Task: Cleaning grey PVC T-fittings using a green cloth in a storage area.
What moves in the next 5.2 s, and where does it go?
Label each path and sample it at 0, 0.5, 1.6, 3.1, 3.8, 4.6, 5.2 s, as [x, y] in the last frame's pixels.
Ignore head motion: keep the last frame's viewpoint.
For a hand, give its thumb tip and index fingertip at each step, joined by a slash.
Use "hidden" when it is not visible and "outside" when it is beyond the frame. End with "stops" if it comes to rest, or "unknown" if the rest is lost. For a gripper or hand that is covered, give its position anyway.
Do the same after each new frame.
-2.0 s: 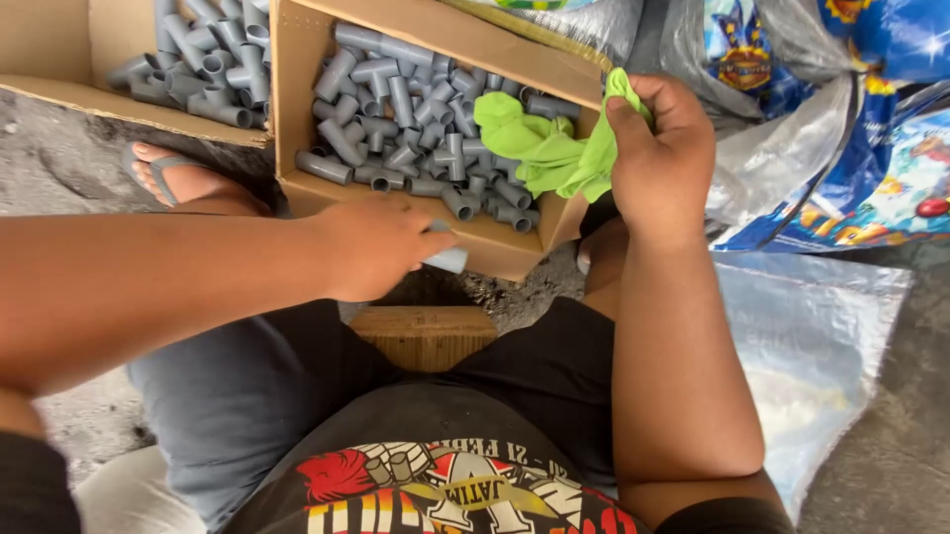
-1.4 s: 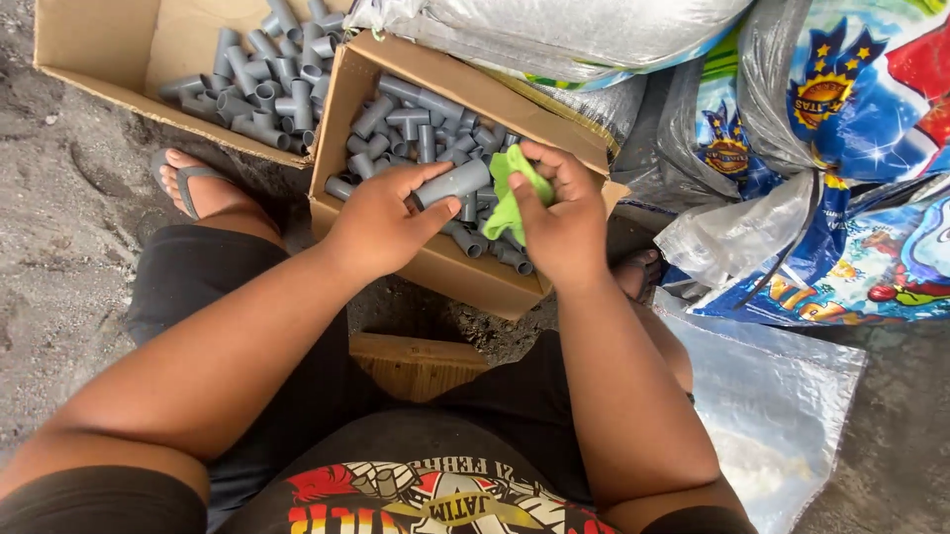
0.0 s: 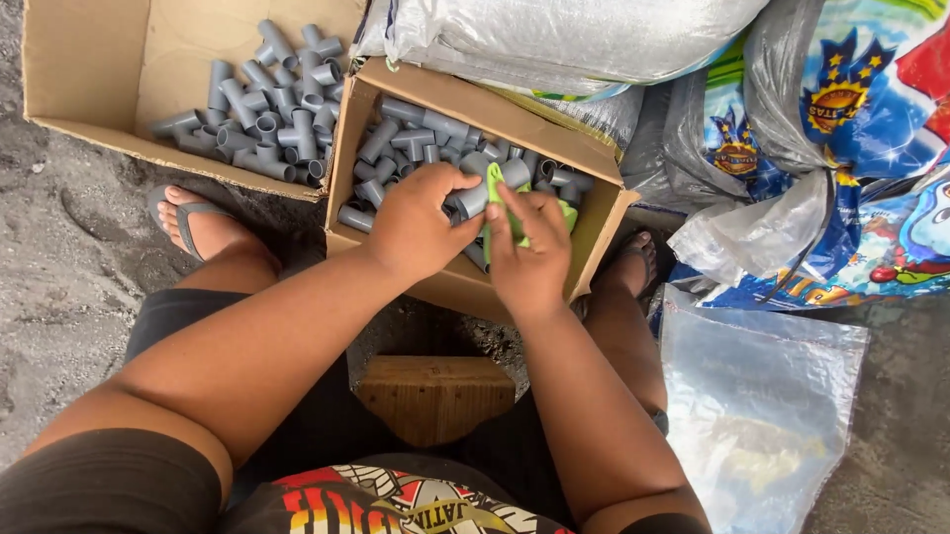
green cloth: [514, 212] [477, 223] [483, 202] [474, 197] [479, 201] [493, 199] [475, 211]
grey PVC T-fitting: [487, 190] [457, 186] [472, 154] [454, 144] [465, 160] [478, 160] [479, 156]
left hand: [480, 206]/[474, 174] [452, 203]/[437, 176] [470, 182]/[455, 153] [453, 153]/[428, 164] [466, 188]/[451, 163] [475, 186]/[464, 162] [456, 187]/[468, 169]
right hand: [497, 206]/[500, 181] [470, 200]/[465, 178] [497, 168]/[498, 146] [497, 164]/[492, 150] [511, 155]/[508, 142] [525, 154]/[523, 141] [479, 186]/[473, 179]

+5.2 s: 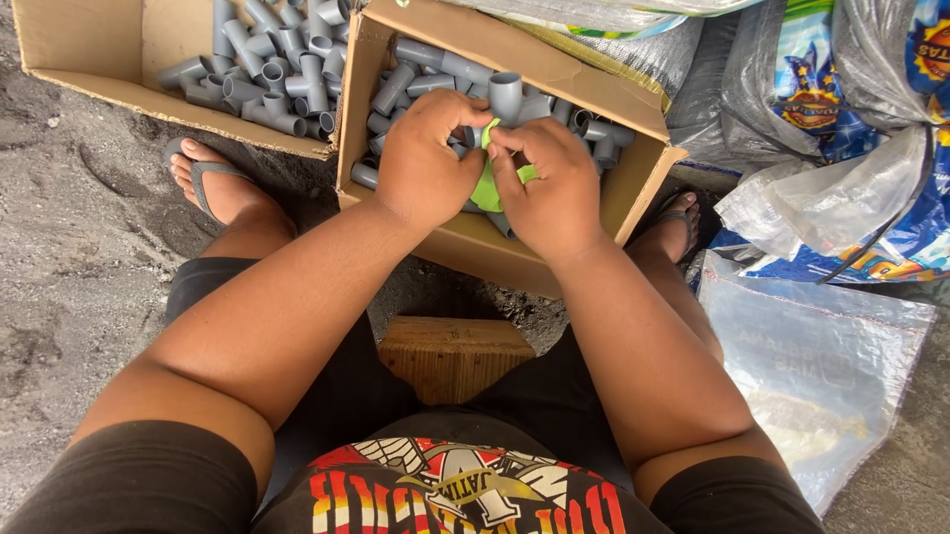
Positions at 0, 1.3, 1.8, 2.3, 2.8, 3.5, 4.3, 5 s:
green cloth: [493, 175] [503, 250] [492, 248] [497, 247] [509, 231] [506, 229] [504, 223] [499, 219]
grey PVC T-fitting: [500, 108] [486, 184] [482, 187] [491, 160] [484, 150] [471, 160] [471, 152] [478, 139]
left hand: [473, 145]/[486, 125] [496, 203]/[469, 171] [460, 212]/[449, 184] [473, 189]/[455, 168] [482, 170]/[468, 151] [467, 178]/[454, 162] [475, 170]/[455, 150] [465, 158]/[472, 124]
right hand: [498, 146]/[492, 137] [506, 222]/[509, 166] [478, 239]/[464, 211] [484, 199]/[475, 185] [518, 153]/[514, 137] [492, 166]/[484, 152] [500, 152]/[497, 136] [499, 150]/[499, 141]

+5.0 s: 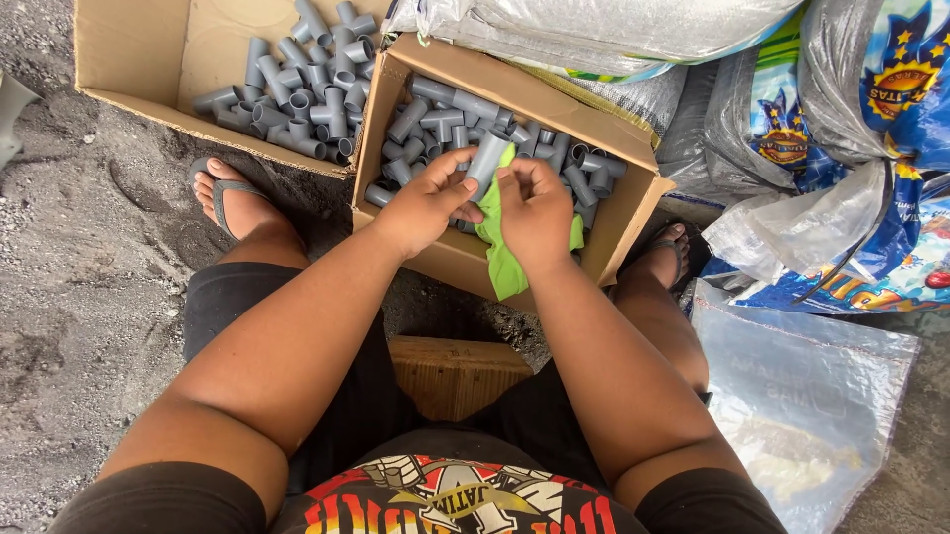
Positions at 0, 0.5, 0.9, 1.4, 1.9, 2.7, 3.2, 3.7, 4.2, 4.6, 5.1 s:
green cloth: [502, 237] [504, 241] [497, 237] [498, 238] [511, 234] [537, 229] [540, 230] [520, 219] stops
grey PVC T-fitting: [484, 165] [470, 166] [476, 168] [471, 167] [459, 159] [468, 163] [472, 166] [456, 155] stops
left hand: [472, 181]/[479, 152] [468, 171]/[478, 166] [479, 174]/[477, 163] [478, 177]/[472, 170] [457, 164]/[450, 149] [462, 168]/[449, 147] [465, 172]/[459, 151] [448, 163]/[441, 153] [455, 166]/[449, 158] [451, 167]/[443, 157] [447, 164]/[437, 154]
right hand: [504, 175]/[503, 167] [487, 193]/[492, 161] [493, 185]/[496, 159] [499, 182]/[500, 164] [483, 193]/[483, 176] [464, 206]/[487, 175] [464, 211]/[483, 175] [449, 217]/[478, 168] stops

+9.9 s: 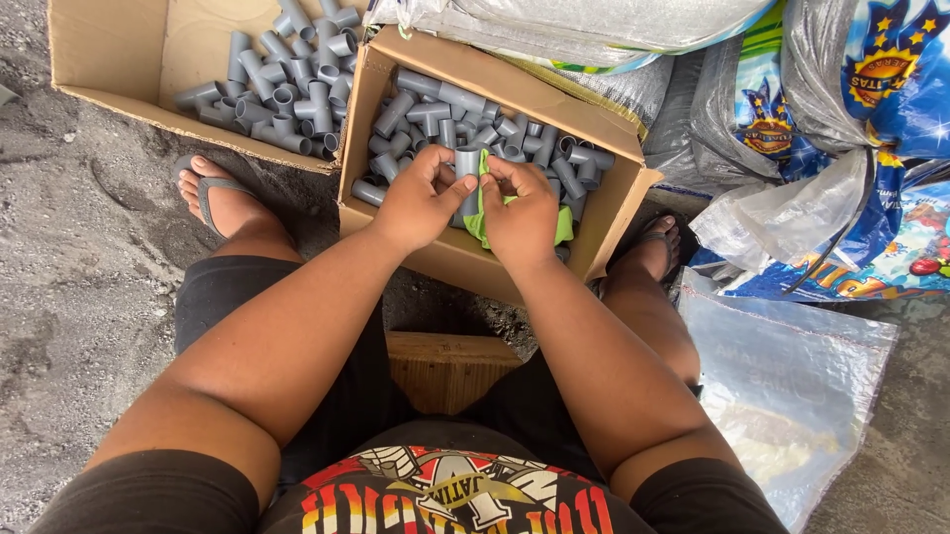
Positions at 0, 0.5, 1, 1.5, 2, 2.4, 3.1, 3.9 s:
grey PVC T-fitting: [468, 172] [459, 168] [462, 176] [465, 178] [466, 174] [465, 175] [470, 180] [458, 190]
left hand: [469, 178]/[460, 167] [462, 171]/[455, 162] [462, 173]/[457, 162] [463, 175]/[459, 161] [468, 180]/[464, 161] [464, 172]/[459, 153] [467, 176]/[464, 161] [442, 159]/[453, 188]
right hand: [488, 178]/[489, 160] [477, 190]/[474, 169] [478, 189]/[480, 169] [489, 180]/[489, 164] [483, 184]/[481, 176] [481, 190]/[485, 169] [493, 180]/[490, 171] [477, 185]/[474, 175]

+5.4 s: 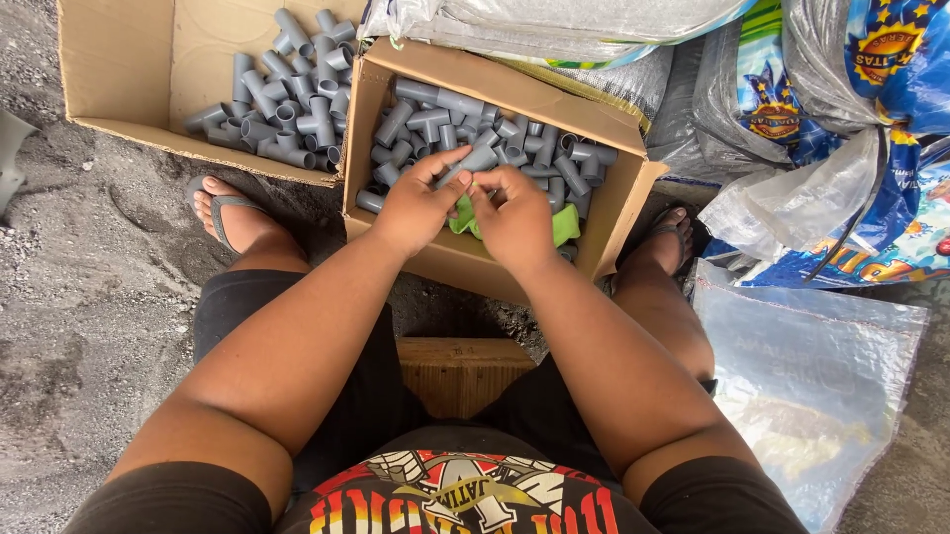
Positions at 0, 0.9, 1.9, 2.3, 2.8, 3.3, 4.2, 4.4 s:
green cloth: [497, 221] [496, 216] [562, 222] [552, 225] [545, 226] [552, 227] [501, 221] [503, 214]
grey PVC T-fitting: [468, 168] [475, 167] [479, 182] [464, 193] [457, 192] [456, 204] [476, 174] [470, 176]
left hand: [466, 173]/[466, 152] [468, 194]/[463, 160] [478, 201]/[469, 179] [464, 210]/[449, 189] [449, 217]/[428, 198] [462, 220]/[446, 188] [480, 200]/[475, 179] [476, 190]/[484, 169]
right hand: [474, 192]/[474, 182] [496, 169]/[500, 160] [487, 195]/[482, 181] [465, 208]/[459, 191] [452, 213]/[449, 200] [474, 201]/[471, 189] [510, 167]/[511, 160] [492, 175]/[492, 166]

